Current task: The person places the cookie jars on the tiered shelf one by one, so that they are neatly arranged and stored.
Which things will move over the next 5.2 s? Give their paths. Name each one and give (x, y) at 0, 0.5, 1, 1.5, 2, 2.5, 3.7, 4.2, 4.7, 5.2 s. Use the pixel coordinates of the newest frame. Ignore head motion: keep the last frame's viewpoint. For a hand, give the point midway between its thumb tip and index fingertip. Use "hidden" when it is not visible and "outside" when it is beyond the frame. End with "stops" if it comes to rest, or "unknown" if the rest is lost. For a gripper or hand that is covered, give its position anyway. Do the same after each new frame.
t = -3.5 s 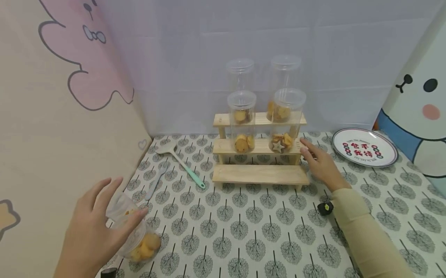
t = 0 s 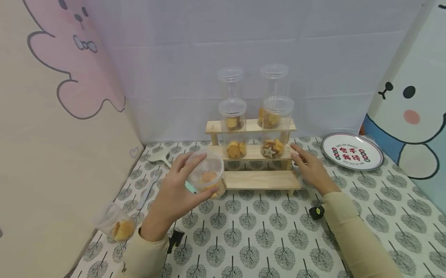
short wide clear cookie jar: (208, 176) (251, 168) (268, 167) (275, 169) stops
left hand: (211, 174) (256, 165) (275, 163) (281, 163) (282, 164) (282, 163) (280, 162) (250, 168) (195, 182) (146, 192)

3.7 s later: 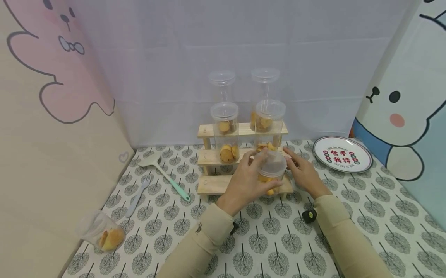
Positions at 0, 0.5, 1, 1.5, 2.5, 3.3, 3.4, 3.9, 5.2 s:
left hand: (273, 166) (243, 172) (187, 188) (136, 199) (98, 220) (101, 222) stops

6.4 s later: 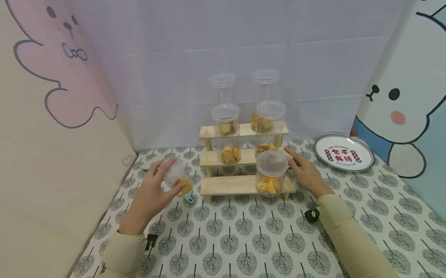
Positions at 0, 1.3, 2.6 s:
small clear cookie jar: (178, 178) (231, 173) hidden
left hand: (180, 173) (236, 168) unknown

